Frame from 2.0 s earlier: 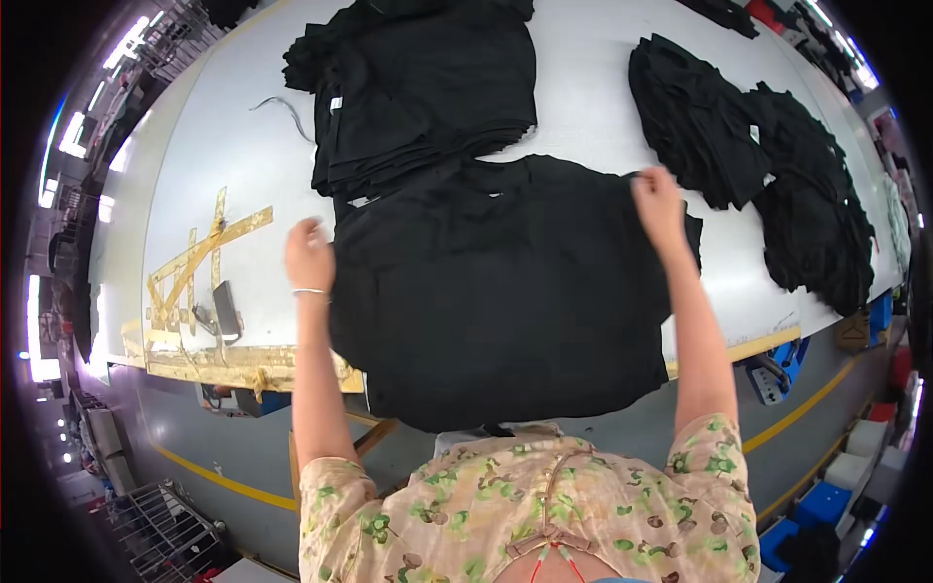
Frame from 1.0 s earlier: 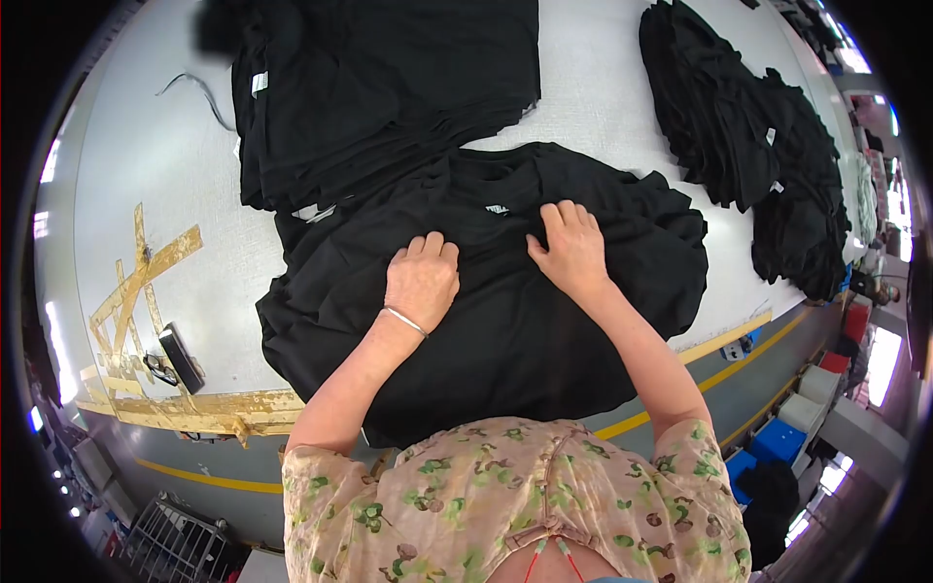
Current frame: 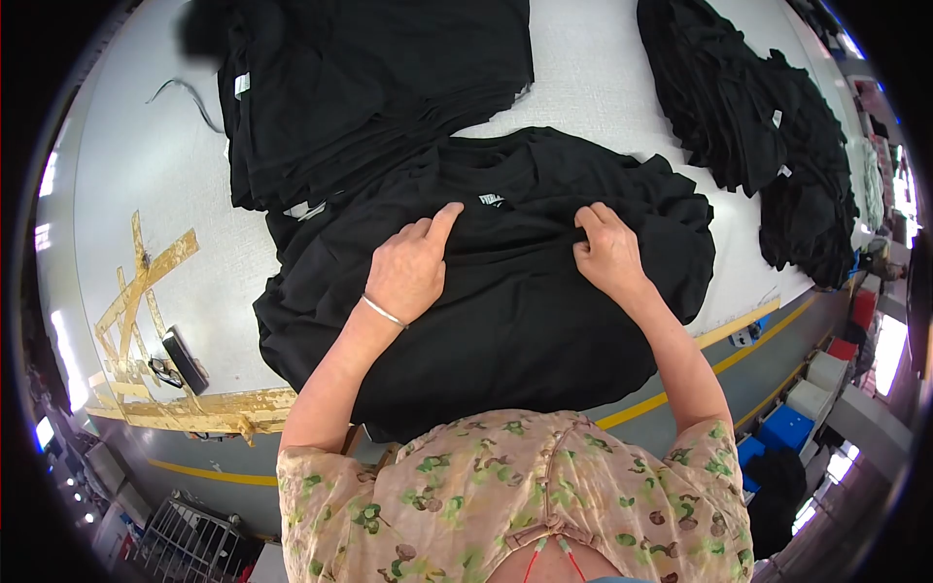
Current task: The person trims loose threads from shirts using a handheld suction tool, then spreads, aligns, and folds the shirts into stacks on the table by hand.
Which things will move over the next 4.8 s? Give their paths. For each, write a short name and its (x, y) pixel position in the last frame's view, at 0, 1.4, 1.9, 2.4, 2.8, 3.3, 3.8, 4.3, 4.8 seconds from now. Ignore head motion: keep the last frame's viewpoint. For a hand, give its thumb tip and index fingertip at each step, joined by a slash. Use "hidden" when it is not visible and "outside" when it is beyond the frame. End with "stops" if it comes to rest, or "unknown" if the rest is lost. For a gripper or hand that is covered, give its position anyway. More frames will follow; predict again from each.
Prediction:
black Everlast T-shirt: (488, 321) (499, 347) (500, 340) (503, 338) (502, 322) (608, 432) (691, 513) (681, 524) (608, 524)
left hand: (432, 258)/(454, 212) (448, 279)/(432, 287) (486, 228)/(486, 215) (481, 249)/(483, 246) (536, 382)/(539, 378) (672, 426)/(741, 437) (727, 564)/(734, 566) (692, 577)/outside (582, 542)/(582, 542)
right hand: (578, 242)/(584, 228) (599, 303)/(598, 255) (588, 279)/(581, 270) (573, 285)/(575, 278) (538, 310)/(540, 316) (669, 465)/(678, 447) (724, 536)/(735, 527) (726, 530)/(733, 531) (651, 503)/(662, 501)

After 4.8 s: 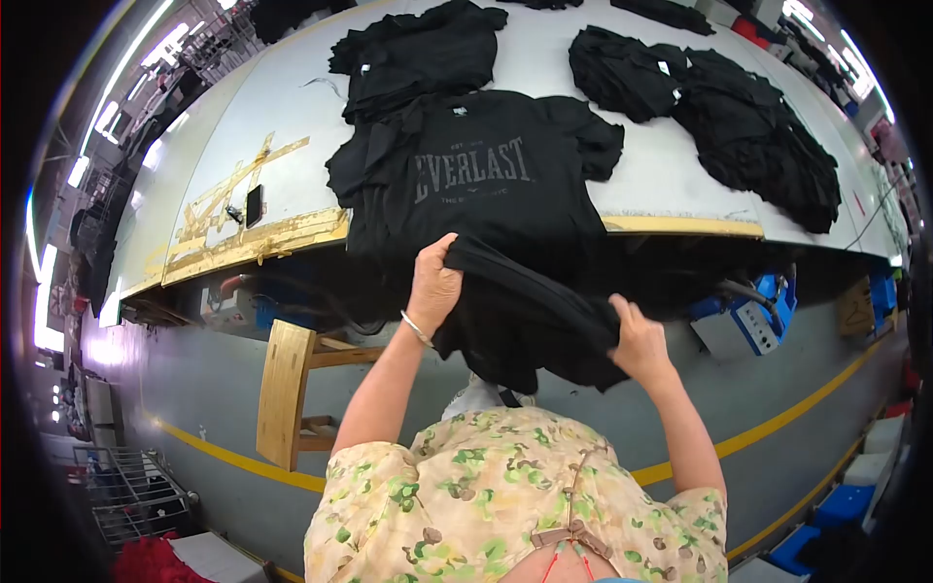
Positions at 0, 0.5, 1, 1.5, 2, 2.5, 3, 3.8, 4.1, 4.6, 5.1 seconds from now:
black Everlast T-shirt: (528, 313) (529, 329) (504, 381) (459, 167) (458, 193) (459, 185) (467, 184) stops
stack of black T-shirts: (420, 55) (420, 55) (420, 55) (420, 55) (420, 55) (420, 55) (418, 58) (427, 51) (442, 0) (394, 27) (408, 53)
gray fabric tie strip: (327, 82) (327, 82) (327, 82) (327, 82) (327, 82) (327, 82) (327, 82) (353, 88) (373, 63) (410, 25) (393, 35)
left hand: (467, 251)/(467, 251) (421, 248)/(420, 237) (424, 385)/(428, 376) (365, 91)/(362, 84) (428, 145)/(428, 140) (397, 123)/(391, 119) (377, 78)/(355, 82) (410, 32)/(414, 37) outside (339, 17)/(347, 26) (362, 92)/(352, 102)
right hand: (611, 345)/(613, 306) (657, 291)/(667, 273) (573, 386)/(563, 379) (533, 71)/(526, 71) (379, 144)/(376, 142) (425, 77)/(423, 72) (510, 50)/(510, 59) (493, 35)/(485, 38) outside outside (434, 67)/(433, 52)

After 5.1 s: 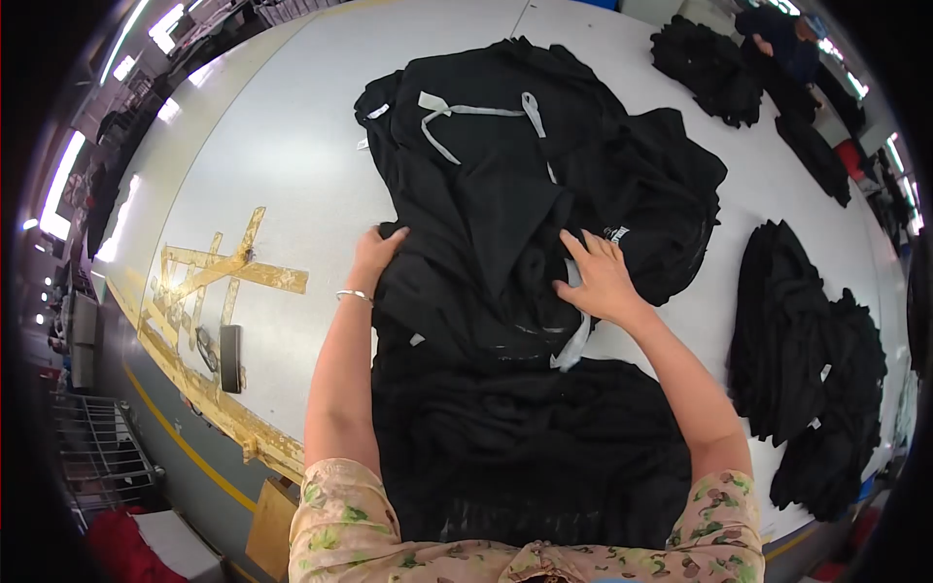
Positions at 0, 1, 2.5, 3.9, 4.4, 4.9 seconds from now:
stack of black T-shirts: (518, 197) (615, 247) (539, 238) (525, 243) stops
gray fabric tie strip: (496, 112) (621, 215) (621, 215) (264, 230) (297, 226) (307, 245)
left hand: (407, 231)/(387, 231) (542, 166)/(544, 125) (455, 114)/(430, 91) (145, 274)/(148, 272) (413, 192)/(392, 166) (292, 265)/(288, 263)
right hand: (561, 280)/(570, 228) (655, 306)/(662, 274) (631, 136)/(651, 129) (604, 377)/(599, 366) (600, 384)/(593, 370) (582, 360)/(585, 347)

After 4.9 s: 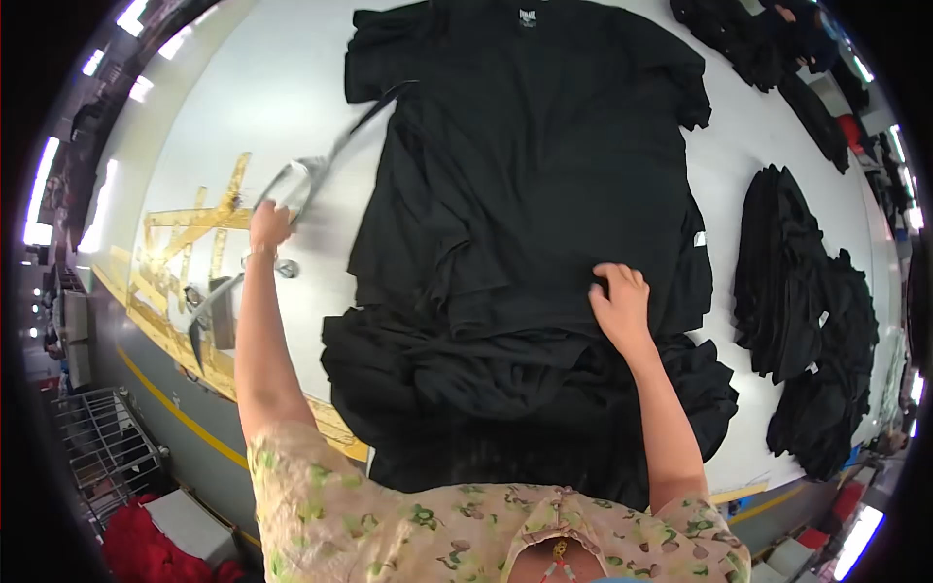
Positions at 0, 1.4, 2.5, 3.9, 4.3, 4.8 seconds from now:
black Everlast T-shirt: (518, 415) (518, 415) (518, 415) (518, 415) (518, 415) (568, 314)
gray fabric tie strip: (299, 182) hidden (274, 219) stops
black Everlast T-shirt: (539, 160) (547, 135) (655, 348) (523, 562) (551, 513) (536, 477)
left hand: (283, 206)/(279, 205) (538, 226)/(535, 208) outside (371, 523)/(366, 509) (406, 455)/(407, 442) (536, 390)/(544, 365)
right hand: (598, 287)/(600, 273) (639, 177)/(648, 155) (758, 318)/(757, 317) (650, 570)/(652, 564) (708, 465)/(710, 451) (587, 396)/(610, 373)

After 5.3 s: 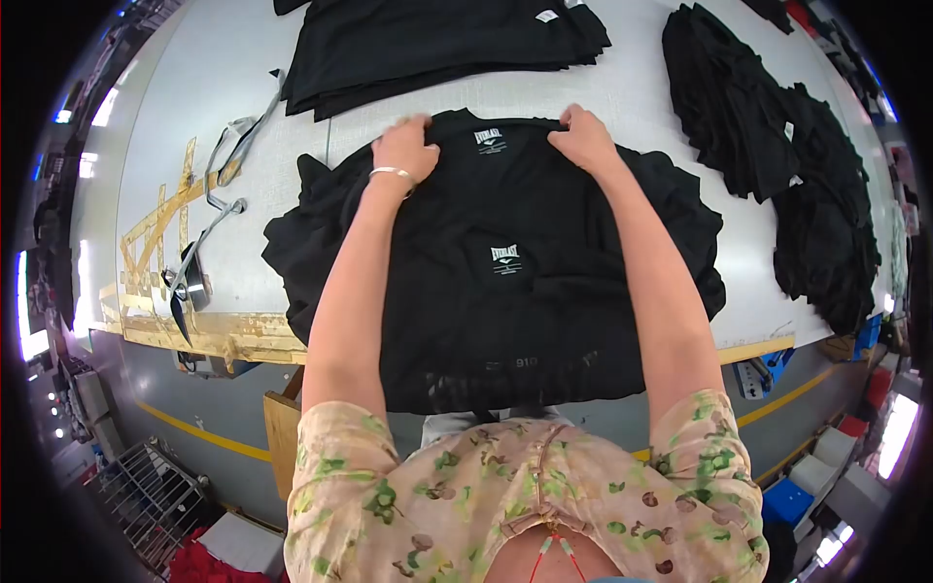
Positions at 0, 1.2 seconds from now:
black Everlast T-shirt: (493, 182) (499, 304)
left hand: (422, 142)/(421, 119) (411, 250)/(411, 217)
right hand: (561, 133)/(569, 120) (588, 263)/(583, 232)

